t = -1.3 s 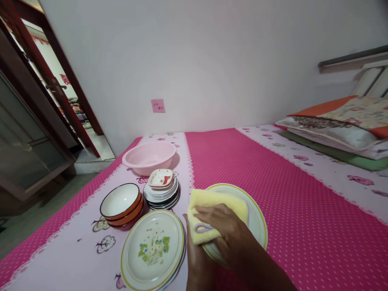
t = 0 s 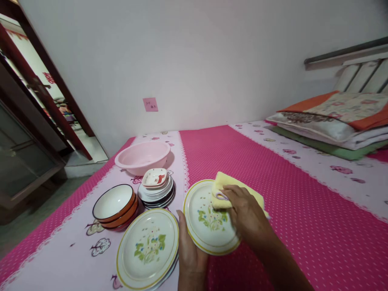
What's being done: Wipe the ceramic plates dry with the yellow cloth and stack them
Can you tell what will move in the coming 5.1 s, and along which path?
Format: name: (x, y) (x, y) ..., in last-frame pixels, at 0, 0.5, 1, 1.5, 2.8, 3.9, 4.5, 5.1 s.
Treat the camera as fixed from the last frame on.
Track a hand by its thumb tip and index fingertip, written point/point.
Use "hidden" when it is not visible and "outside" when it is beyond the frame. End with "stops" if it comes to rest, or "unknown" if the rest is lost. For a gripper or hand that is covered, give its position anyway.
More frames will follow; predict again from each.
small yellow-rimmed floral plate: (213, 217) (203, 211) (209, 214) (211, 214) (216, 204) (214, 228) (210, 224) (217, 234)
yellow cloth: (236, 192) (192, 240) (225, 203) (203, 234) (244, 200) (216, 192) (231, 200) (210, 203)
left hand: (181, 209)/(200, 197) (173, 211)/(193, 206) (176, 210)/(192, 197) (177, 209)/(196, 201) (192, 205)/(188, 196) (179, 212)/(203, 200) (174, 215)/(196, 201) (179, 210)/(205, 200)
right hand: (232, 204)/(217, 195) (200, 246)/(191, 249) (228, 197)/(221, 182) (212, 254)/(196, 258) (231, 191)/(234, 190) (228, 210)/(210, 196) (236, 205)/(222, 191) (203, 221)/(189, 215)

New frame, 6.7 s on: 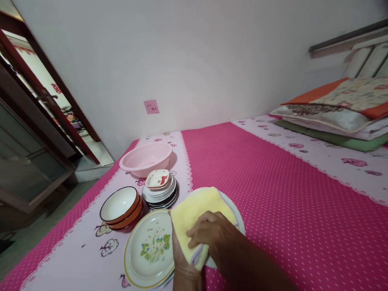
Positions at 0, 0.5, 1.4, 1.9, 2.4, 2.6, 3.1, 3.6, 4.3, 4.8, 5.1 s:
small yellow-rimmed floral plate: hidden (197, 221) (210, 225) (190, 219) (206, 226) (209, 220) (225, 230) (216, 227) (205, 223) (200, 219) (197, 223)
yellow cloth: (200, 220) (237, 205) (220, 193) (206, 231) (224, 209) (267, 187) (225, 192) (202, 239) (224, 190) (200, 236) (197, 230)
right hand: (205, 243)/(193, 251) (239, 220)/(230, 228) (228, 203)/(217, 191) (204, 241)/(194, 240) (228, 197)/(224, 192) (259, 182)/(259, 175) (220, 207)/(206, 190) (209, 255)/(198, 270) (234, 199)/(222, 190) (201, 261)/(187, 272) (186, 251)/(175, 231)

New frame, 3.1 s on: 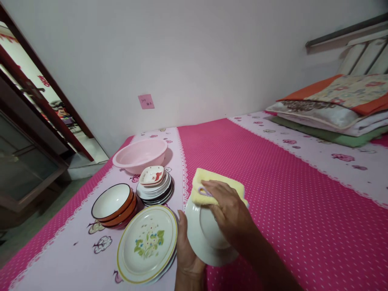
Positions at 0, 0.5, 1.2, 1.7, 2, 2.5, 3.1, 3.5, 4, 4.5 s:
small yellow-rimmed floral plate: (216, 225) (208, 222) (198, 219) (193, 215) (189, 219) (201, 198) (203, 195) (196, 200) (200, 202) (221, 214)
yellow cloth: (217, 188) (193, 235) (216, 186) (191, 232) (189, 226) (211, 186) (238, 195) (236, 203) (233, 190) (224, 185)
right hand: (212, 203)/(199, 187) (200, 250)/(188, 265) (225, 194)/(214, 185) (192, 256)/(178, 267) (177, 246)/(167, 227) (213, 198)/(209, 184) (224, 184)/(222, 180) (227, 180)/(225, 183) (230, 179)/(234, 176) (214, 194)/(205, 182)

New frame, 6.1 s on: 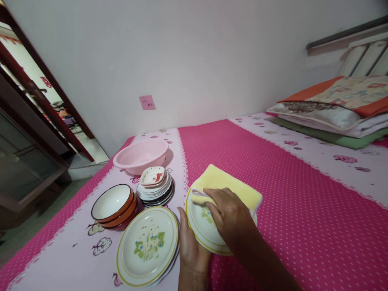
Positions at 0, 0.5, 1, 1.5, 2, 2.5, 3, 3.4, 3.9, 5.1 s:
small yellow-rimmed floral plate: (219, 217) (205, 209) (199, 207) (204, 208) (209, 210) (202, 209) (174, 202) (194, 201) (210, 193) (205, 187)
yellow cloth: (227, 189) (217, 220) (251, 190) (232, 185) (229, 188) (207, 217) (241, 222) (225, 256) hidden (233, 232)
left hand: (185, 205)/(200, 197) (171, 207)/(194, 198) (164, 209)/(179, 195) (168, 208)/(183, 193) (175, 206)/(195, 195) (172, 208)/(189, 202) (142, 216)/(152, 197) (163, 208)/(175, 192) (207, 209)/(208, 203) (199, 204)/(199, 202)
right hand: (210, 201)/(202, 192) (219, 240)/(210, 242) (265, 183)/(259, 175) (237, 180)/(233, 167) (216, 190)/(210, 181) (201, 238)/(188, 238) (236, 198)/(237, 211) (212, 217)/(202, 218) unknown

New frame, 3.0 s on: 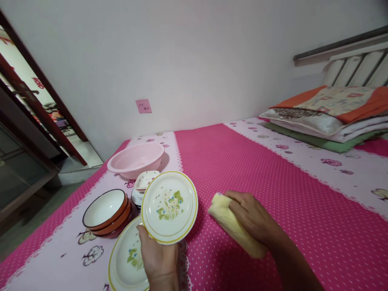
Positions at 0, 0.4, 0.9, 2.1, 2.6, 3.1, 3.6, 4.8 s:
small yellow-rimmed floral plate: (170, 207) (190, 205) (205, 198) (201, 192) stops
yellow cloth: (235, 226) (220, 261) hidden (228, 237) (228, 236) (226, 230) (222, 235) (219, 263)
left hand: (137, 222)/(148, 202) (159, 214)/(171, 197) (203, 214)/(204, 208) (194, 209)/(195, 207) (190, 208)/(191, 205) (194, 213)/(194, 209) (192, 218)/(196, 217) (214, 256)/(213, 243)
right hand: (230, 202)/(231, 215) (207, 222)/(198, 223) unknown

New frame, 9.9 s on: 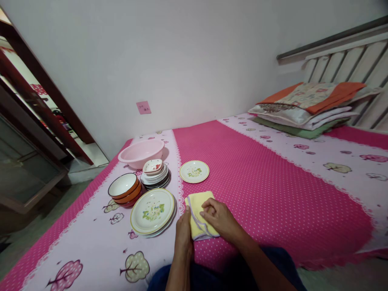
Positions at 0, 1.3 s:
left hand: (191, 205)/(197, 208) (196, 221)/(194, 213)
right hand: (201, 214)/(201, 210) (189, 212)/(189, 199)

